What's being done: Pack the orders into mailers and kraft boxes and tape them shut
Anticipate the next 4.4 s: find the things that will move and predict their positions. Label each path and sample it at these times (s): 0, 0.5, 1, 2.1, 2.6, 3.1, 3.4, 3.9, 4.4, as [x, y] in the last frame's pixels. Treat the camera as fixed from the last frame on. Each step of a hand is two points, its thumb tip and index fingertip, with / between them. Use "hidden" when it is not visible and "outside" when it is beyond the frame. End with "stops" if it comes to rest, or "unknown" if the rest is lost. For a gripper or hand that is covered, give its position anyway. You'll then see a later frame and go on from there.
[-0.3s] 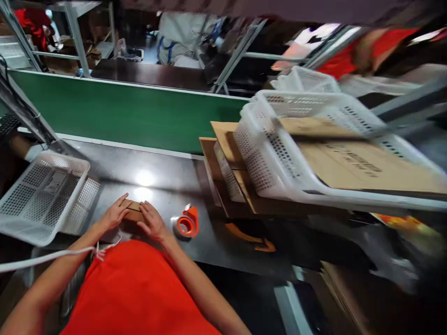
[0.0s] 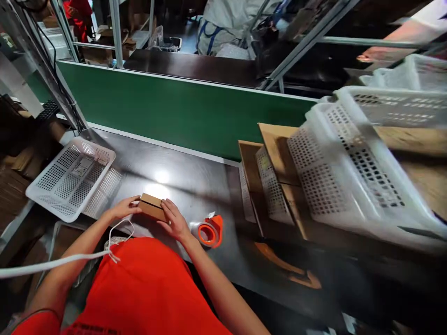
small kraft box: [152, 207] [153, 212] [153, 216] [151, 215] [152, 213] [151, 212] [158, 217] [159, 223] [152, 220]
orange tape dispenser: [210, 231] [210, 231] [210, 231] [210, 231] [210, 231] [210, 231] [216, 229] [191, 225] [166, 222]
left hand: [141, 211]/[143, 198] [97, 236]/[101, 234] [107, 282]/[110, 276] [102, 270]/[103, 271] [100, 265]/[101, 268] [142, 203]/[144, 193] [156, 212]/[159, 205] [150, 218]/[159, 212] [144, 205]/[149, 206]
right hand: [159, 220]/[161, 202] [160, 222]/[162, 205] [162, 226]/[163, 209] [160, 224]/[161, 207] [160, 220]/[160, 206] [160, 226]/[157, 208] [191, 219]/[199, 209] unknown

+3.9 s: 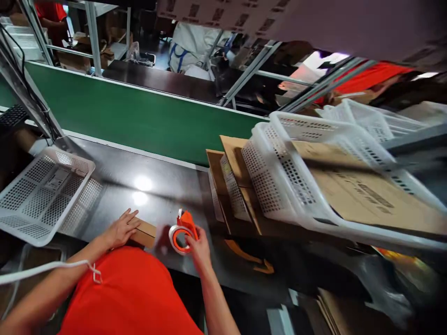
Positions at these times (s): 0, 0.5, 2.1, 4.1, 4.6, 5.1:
small kraft box: [142, 234] [134, 233] [128, 236] [139, 233] hidden hidden
orange tape dispenser: [172, 232] [147, 232] [135, 229] [176, 245] [176, 251] [192, 229]
left hand: [132, 230]/[141, 223] [126, 217]/[131, 218] [120, 216]/[122, 222] [131, 210]/[127, 222] unknown

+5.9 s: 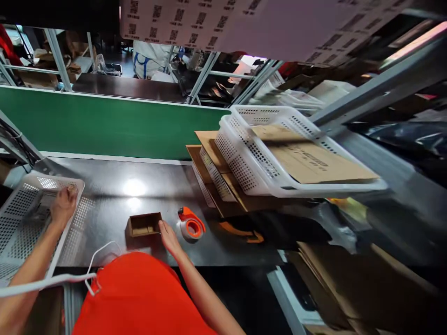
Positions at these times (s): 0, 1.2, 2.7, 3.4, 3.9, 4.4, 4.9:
small kraft box: hidden [138, 231] [137, 232] [143, 235] [136, 236] [138, 241] [135, 245]
orange tape dispenser: [191, 224] [191, 224] hidden [164, 231] [147, 233] [146, 238] [135, 235]
small bottle-shaped product: [71, 190] [141, 236] hidden hidden hidden hidden hidden
left hand: [78, 197]/[74, 192] [126, 233]/[124, 232] [132, 237]/[137, 226] [138, 248]/[140, 226] [128, 229]/[132, 233] [133, 227]/[132, 235] [120, 225]/[122, 229]

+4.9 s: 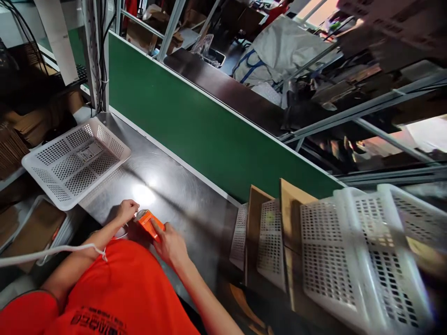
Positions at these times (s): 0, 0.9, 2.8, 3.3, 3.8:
small kraft box: [140, 229] [145, 230] [149, 225] [156, 218] [158, 217]
orange tape dispenser: [152, 225] [159, 229] [180, 253] [197, 266] [214, 261]
left hand: [138, 205]/[138, 210] [138, 216]/[143, 215] [158, 215]/[157, 204] [158, 224]/[162, 208] [119, 168]/[122, 162]
right hand: [158, 240]/[152, 219] [160, 239]/[156, 223] [182, 260]/[175, 243] [199, 267]/[191, 247] [193, 249]/[196, 244]

